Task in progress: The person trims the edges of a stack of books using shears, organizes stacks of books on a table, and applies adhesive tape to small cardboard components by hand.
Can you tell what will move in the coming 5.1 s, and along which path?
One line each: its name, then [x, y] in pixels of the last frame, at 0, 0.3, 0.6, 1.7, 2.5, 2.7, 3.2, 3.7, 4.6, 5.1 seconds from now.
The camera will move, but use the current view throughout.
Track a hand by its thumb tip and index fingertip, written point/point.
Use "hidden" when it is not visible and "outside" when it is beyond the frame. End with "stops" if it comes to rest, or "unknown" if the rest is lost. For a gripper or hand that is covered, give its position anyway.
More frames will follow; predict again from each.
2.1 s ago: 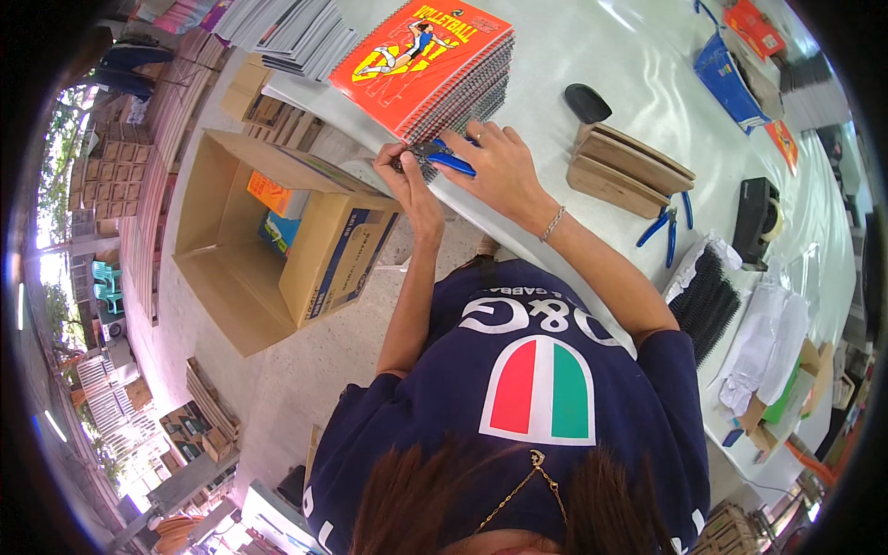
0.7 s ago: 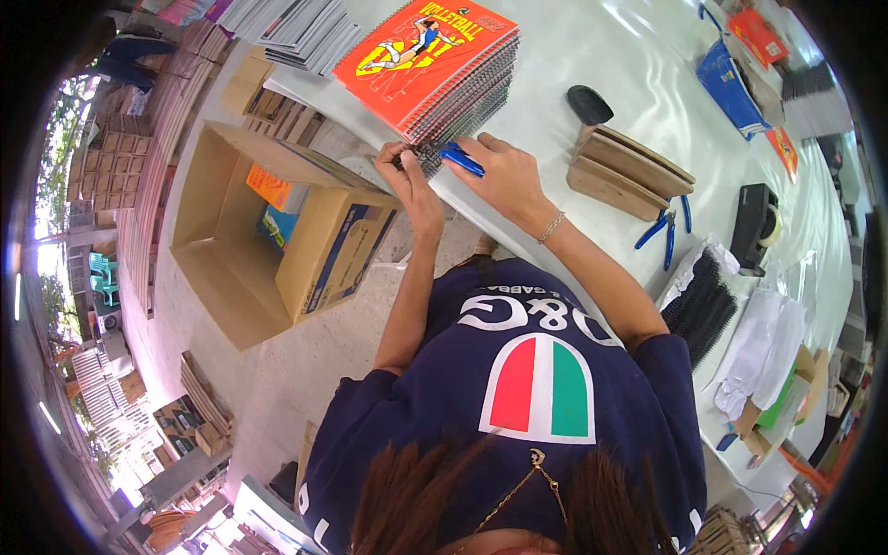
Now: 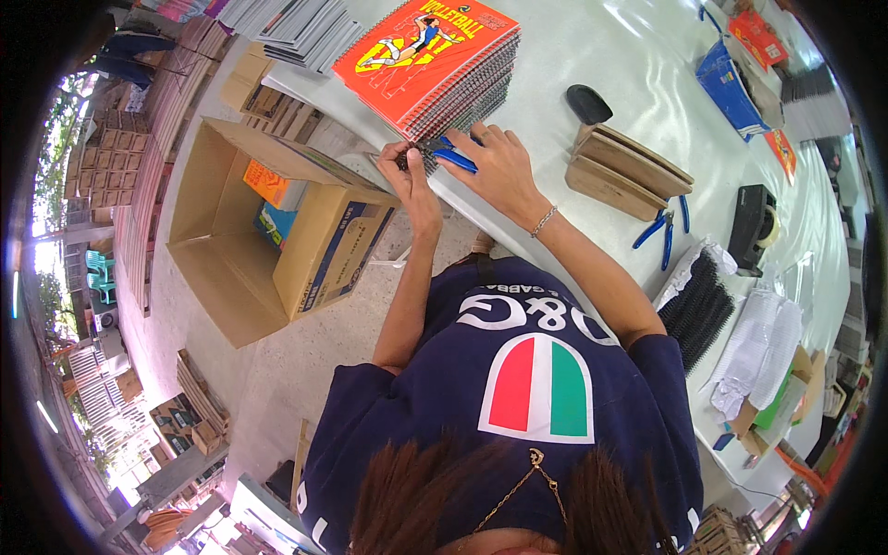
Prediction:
right hand: [442, 164]/[451, 137] [446, 168]/[458, 149] [447, 167]/[457, 138] [447, 169]/[455, 146] [449, 172]/[458, 144] [445, 171]/[454, 144] [452, 172]/[463, 151] [447, 171]/[455, 146] [446, 171]/[454, 152] [449, 173]/[459, 146]

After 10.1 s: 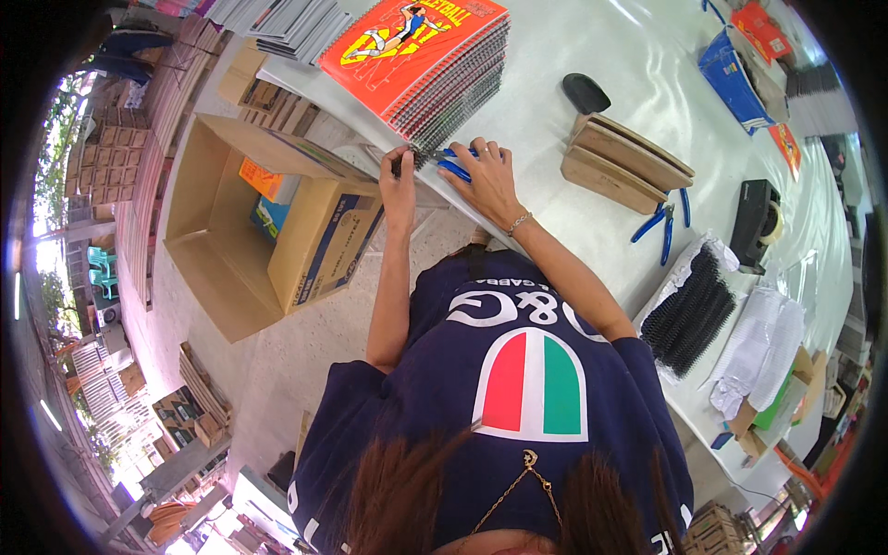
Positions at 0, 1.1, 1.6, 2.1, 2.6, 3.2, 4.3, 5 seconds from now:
left hand: [406, 153]/[406, 147] [419, 160]/[406, 147] stops

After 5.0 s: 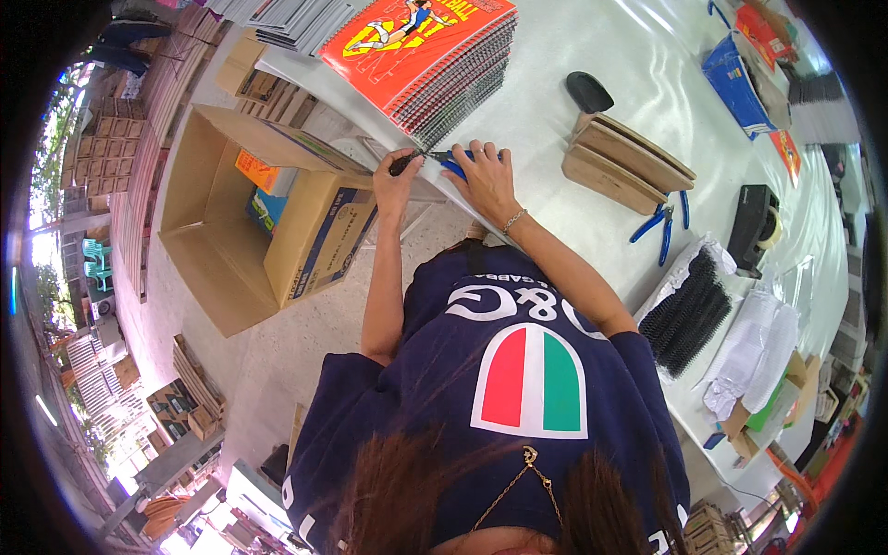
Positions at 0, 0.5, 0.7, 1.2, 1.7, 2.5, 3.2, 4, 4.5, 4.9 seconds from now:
blue-handled cutting pliers: [448, 161] [451, 162] [453, 162] [452, 163] [450, 162] [506, 160] stops
bunch of black spiral coil offcuts: [400, 165] [402, 163] [401, 163] [401, 163] [405, 163] [437, 174] [536, 181] [742, 300] hidden hidden
right hand: [446, 173]/[458, 150] [448, 175]/[460, 152] [448, 173]/[462, 150] [447, 174]/[460, 150] [446, 173]/[458, 153] [495, 175]/[513, 150] [557, 164]/[531, 156] [758, 299]/[761, 284] [784, 336]/[789, 316] [518, 185]/[544, 148]

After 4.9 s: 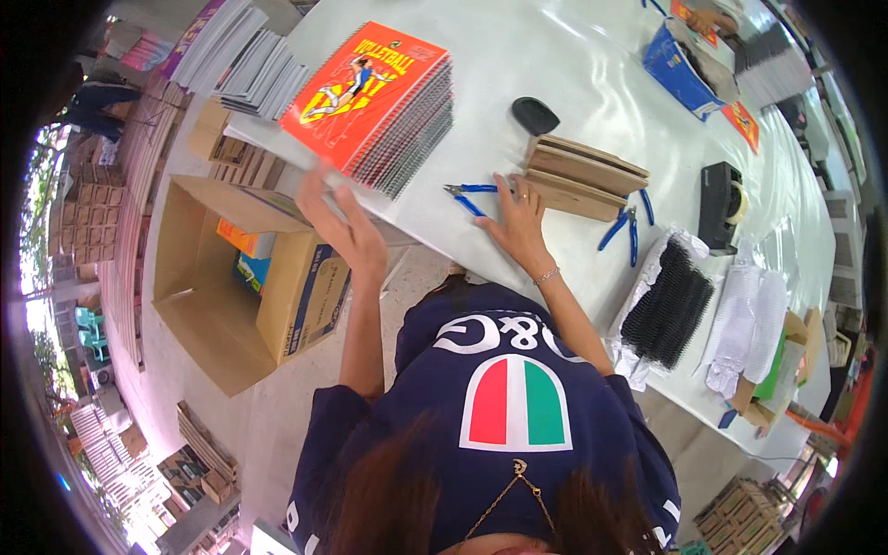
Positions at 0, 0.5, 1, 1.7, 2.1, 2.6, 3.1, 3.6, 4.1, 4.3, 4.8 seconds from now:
blue-handled cutting pliers: [468, 194] [483, 183] [399, 197] [393, 197] [409, 201] [393, 198] [387, 201] [395, 195] [393, 211] [400, 197] [395, 195]
left hand: [355, 185]/[339, 161] [319, 126]/[328, 108] [336, 139]/[351, 121] stops
right hand: [481, 218]/[498, 178] [477, 204]/[492, 179] [404, 227]/[410, 177] [400, 223]/[400, 176] [401, 222]/[408, 184] [398, 223]/[401, 177] [389, 224]/[389, 192] [395, 216]/[404, 176] [392, 211]/[384, 211] [397, 217]/[406, 180] [395, 214]/[401, 176]

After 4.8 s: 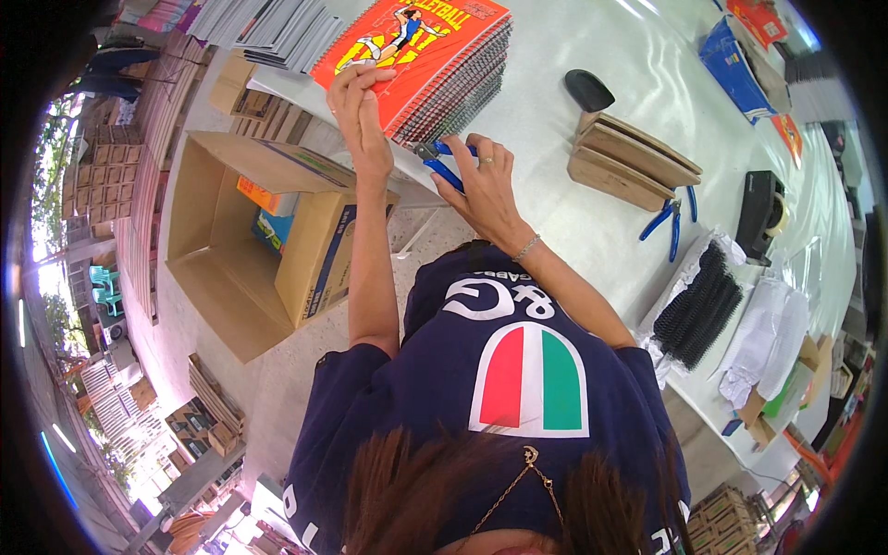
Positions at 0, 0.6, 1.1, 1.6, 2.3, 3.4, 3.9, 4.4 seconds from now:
right hand: [437, 179]/[447, 139] [435, 181]/[441, 155] [437, 178]/[450, 141] [435, 178]/[440, 148] [433, 178]/[444, 144] [437, 176]/[448, 146] [428, 185]/[422, 185] [437, 175]/[447, 145]

